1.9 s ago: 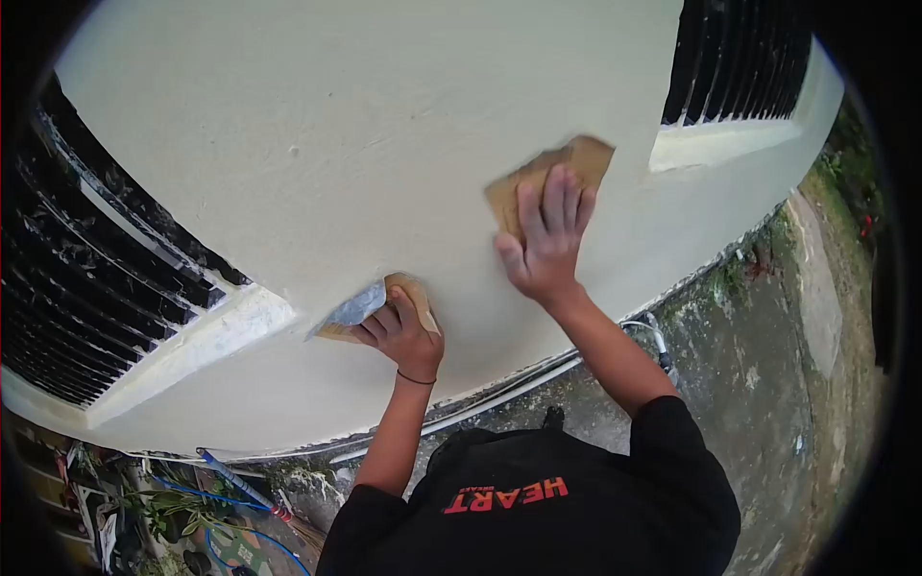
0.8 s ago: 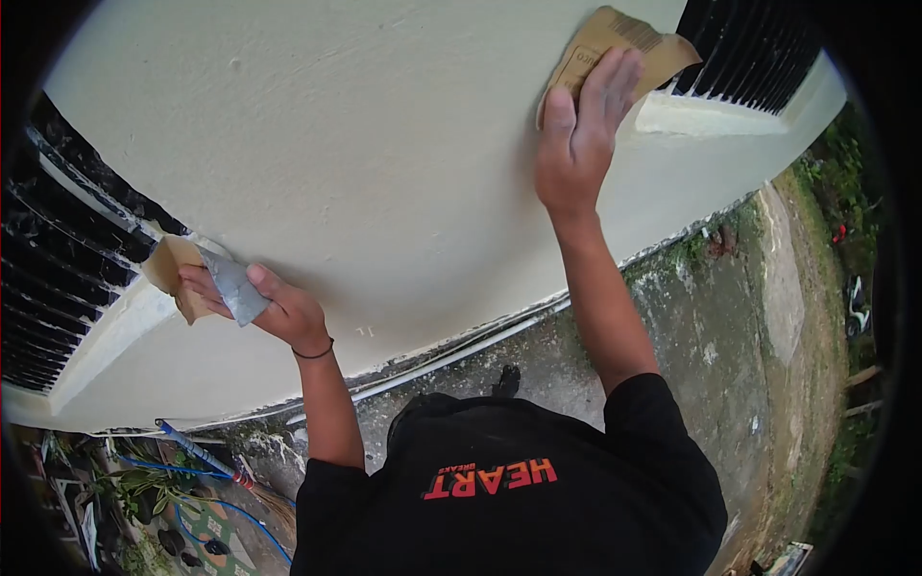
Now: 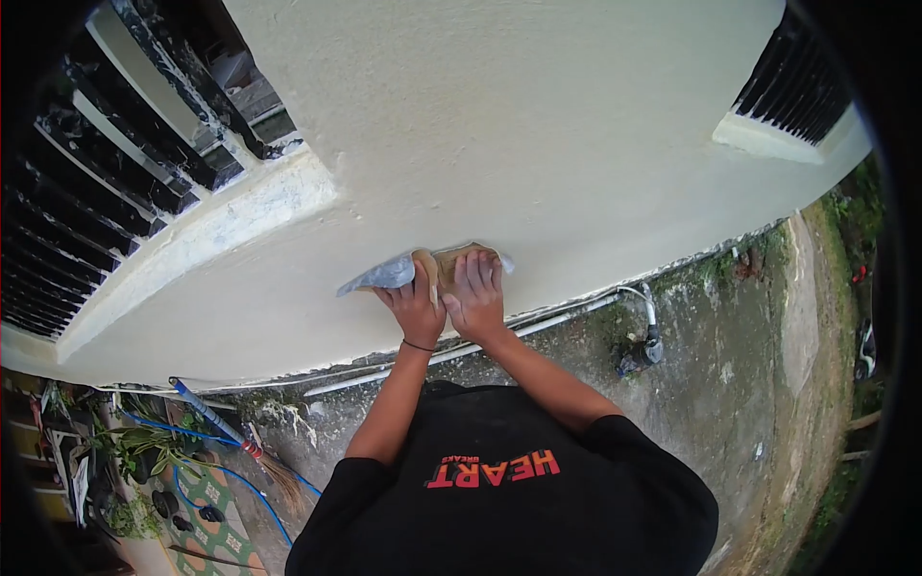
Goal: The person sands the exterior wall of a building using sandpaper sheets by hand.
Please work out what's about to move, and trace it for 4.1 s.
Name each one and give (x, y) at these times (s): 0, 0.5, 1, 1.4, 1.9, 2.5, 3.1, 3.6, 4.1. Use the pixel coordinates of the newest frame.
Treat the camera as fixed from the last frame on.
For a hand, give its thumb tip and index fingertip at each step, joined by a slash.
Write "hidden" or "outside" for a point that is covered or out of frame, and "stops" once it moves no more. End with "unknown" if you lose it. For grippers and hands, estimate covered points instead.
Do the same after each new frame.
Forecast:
large brown and grey sandpaper sheet: (393, 275) (422, 273) (467, 231) (493, 117) (485, 89) (430, 154) (366, 179) (406, 139) (443, 85)
brown and grey sandpaper sheet: (473, 264) (507, 249) (573, 202) (709, 91) (713, 98) (659, 124) (630, 130) (692, 94) (710, 98)
left hand: (436, 282)/(414, 256) (463, 292)/(451, 261) (513, 250)/(497, 217) (561, 146)/(522, 92) (562, 130)/(505, 78) (497, 168)/(445, 125) (438, 186)/(388, 150) (481, 153)/(432, 107) (523, 118)/(466, 64)
right hand: (444, 296)/(458, 258) (470, 286)/(483, 251) (531, 239)/(553, 201) (665, 128)/(697, 91) (671, 136)/(695, 102) (602, 163)/(644, 125) (568, 170)/(615, 132) (659, 107)/(711, 90) (677, 116)/(707, 85)

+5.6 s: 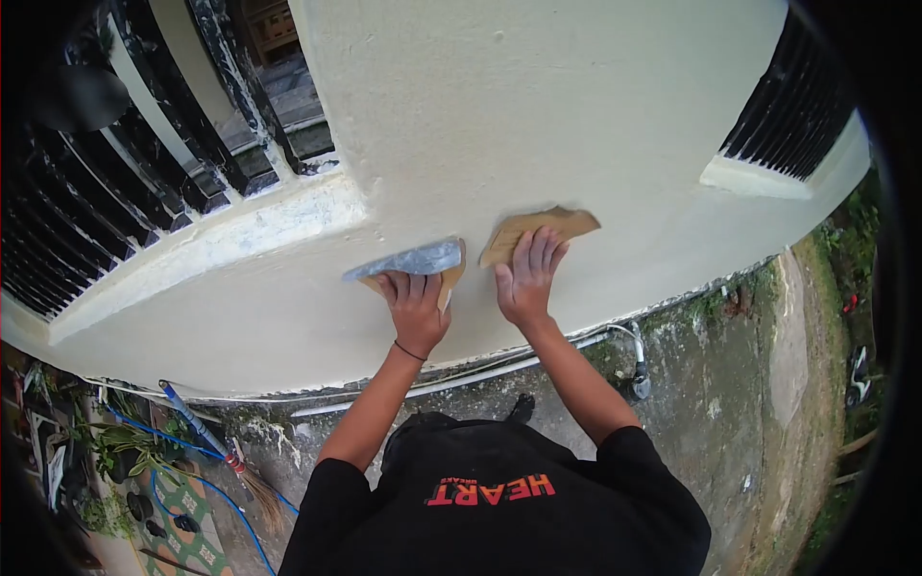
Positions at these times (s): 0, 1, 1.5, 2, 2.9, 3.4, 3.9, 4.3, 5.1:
large brown and grey sandpaper sheet: (412, 266) (495, 276) (539, 247) (468, 252) (330, 263) (321, 264) (355, 258) (383, 261) (297, 256)
brown and grey sandpaper sheet: (536, 235) (617, 261) (650, 233) (656, 227) (639, 222) (608, 231) (615, 231) (693, 204) (652, 244)
left hand: (444, 294)/(430, 261) (524, 292)/(515, 262) (571, 257)/(538, 227) (503, 251)/(446, 243) (382, 272)/(346, 250) (359, 276)/(329, 251) (399, 272)/(359, 250) (429, 265)/(377, 260) (351, 248)/(303, 254)
right hand: (497, 265)/(523, 229) (585, 279)/(607, 258) (624, 244)/(642, 226) (639, 238)/(662, 225) (606, 238)/(634, 225) (560, 252)/(599, 235) (575, 251)/(609, 235) (656, 221)/(677, 210) (688, 206)/(706, 191)

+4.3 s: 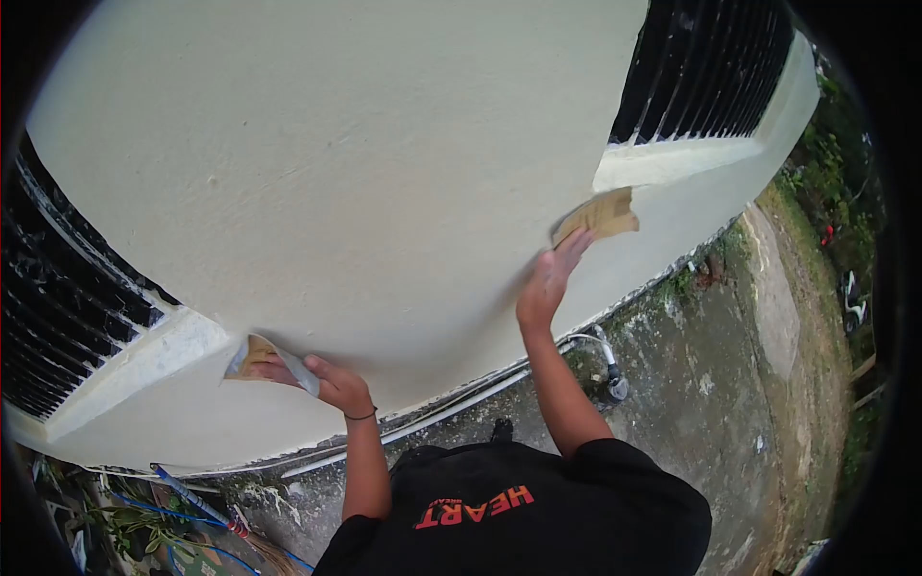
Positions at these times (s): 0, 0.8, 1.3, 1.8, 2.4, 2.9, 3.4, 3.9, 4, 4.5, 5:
large brown and grey sandpaper sheet: (267, 363) (197, 372) (381, 401) (395, 422) (431, 410) (430, 385) (393, 409) (203, 408) (183, 444) (246, 335) (230, 277)
brown and grey sandpaper sheet: (596, 217) (548, 280) (493, 304) (471, 326) (462, 410) (445, 414) (417, 443) (582, 302) (656, 306) (606, 252) (544, 145)
left hand: (307, 358)/(263, 362) (235, 359)/(206, 366) (388, 425)/(374, 392) (382, 423)/(398, 428) (404, 394)/(435, 390) (431, 403)/(441, 394) (392, 423)/(398, 403) (203, 461)/(181, 417) (222, 465)/(177, 424) (298, 326)/(243, 316) (293, 272)/(229, 254)
right hand: (549, 252)/(581, 228) (583, 226)/(611, 197) (551, 284)/(557, 283) (517, 324)/(501, 314) (477, 367)/(471, 373) (456, 395)/(466, 382) (415, 436)/(406, 419) (594, 313)/(587, 291) (662, 310)/(657, 299) (596, 258)/(600, 246) (484, 188)/(533, 130)

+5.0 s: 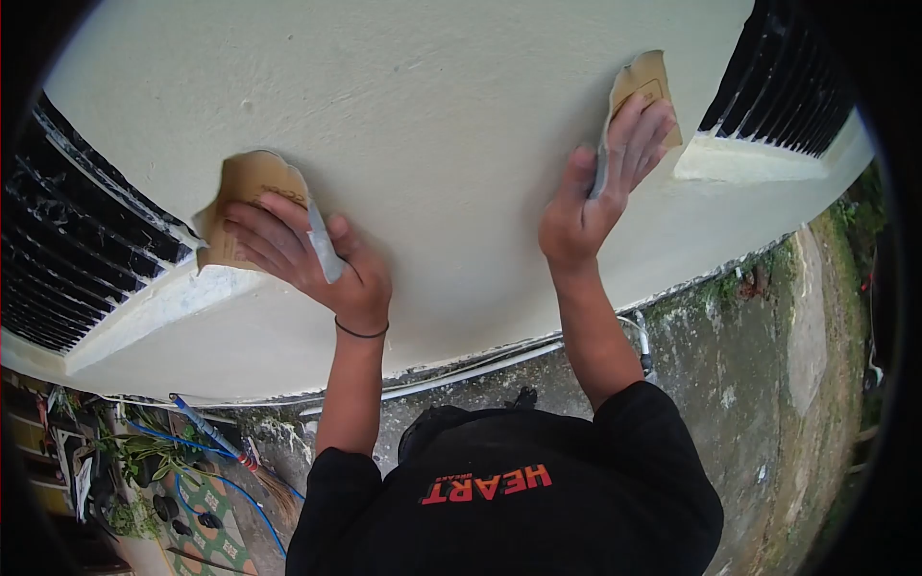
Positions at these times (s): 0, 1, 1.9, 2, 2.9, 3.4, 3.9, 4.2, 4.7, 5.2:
large brown and grey sandpaper sheet: (264, 216) (379, 276) (400, 276) (411, 301) (242, 191) (310, 209) (389, 284) (380, 260) (359, 307) (275, 316)
brown and grey sandpaper sheet: (638, 115) (505, 222) (489, 279) (491, 299) (633, 65) (558, 145) (542, 252) (514, 247) (614, 251) (648, 213)
left hand: (337, 215)/(264, 190) (409, 303)/(390, 266) (453, 296)/(416, 266) (453, 309)/(422, 281) (326, 208)/(258, 167) (372, 235)/(315, 189) (428, 307)/(402, 275) (438, 269)/(392, 240) (403, 306)/(353, 296) (317, 303)/(278, 307)
right hand: (566, 149)/(627, 96) (462, 250)/(497, 205) (466, 296)/(474, 260) (473, 315)/(478, 283) (554, 130)/(612, 59) (516, 180)/(553, 119) (507, 266)/(541, 235) (477, 266)/(512, 231) (585, 253)/(620, 243) (616, 213)/(656, 201)

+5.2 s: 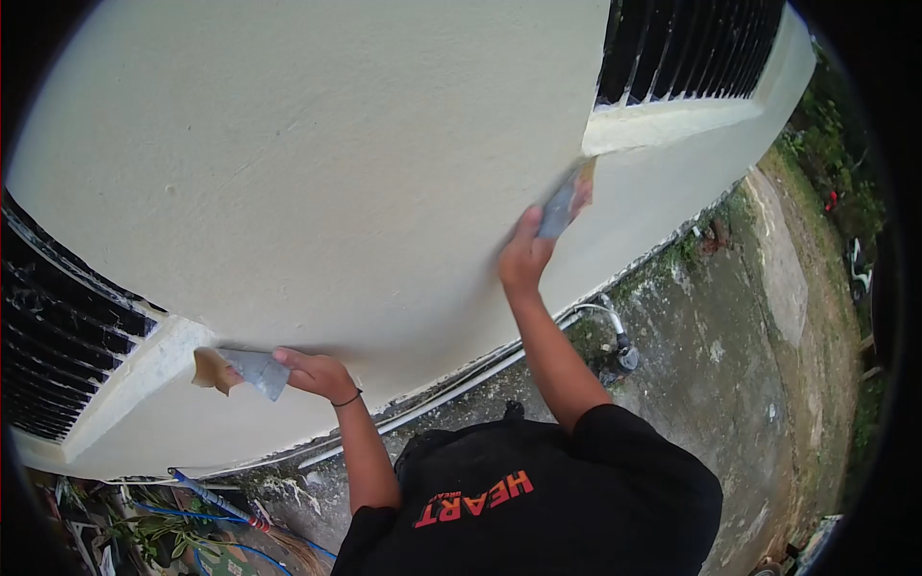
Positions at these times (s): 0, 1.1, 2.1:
large brown and grey sandpaper sheet: (241, 372) (218, 362) (146, 397)
brown and grey sandpaper sheet: (568, 197) (490, 246) (555, 206)
left hand: (275, 352)/(243, 363) (254, 356)/(217, 345) (178, 387)/(156, 381)
right hand: (535, 206)/(575, 183) (460, 263)/(514, 225) (525, 212)/(553, 189)

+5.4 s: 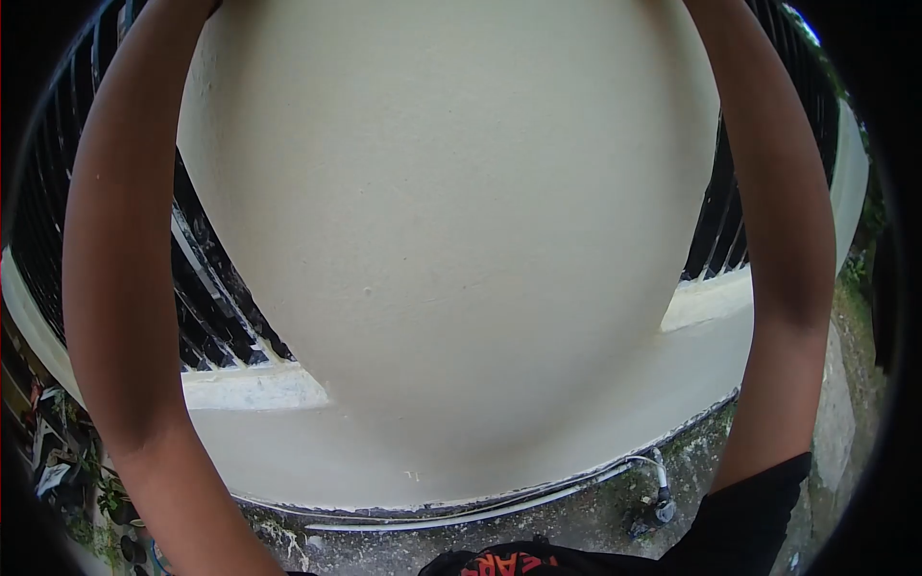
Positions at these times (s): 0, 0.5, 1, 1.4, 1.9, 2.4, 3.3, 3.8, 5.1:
large brown and grey sandpaper sheet: hidden hidden hidden hidden hidden hidden (420, 371) (419, 416) (394, 430)
brown and grey sandpaper sheet: hidden hidden hidden outside outside (579, 87) (538, 360) (536, 418) (626, 372)

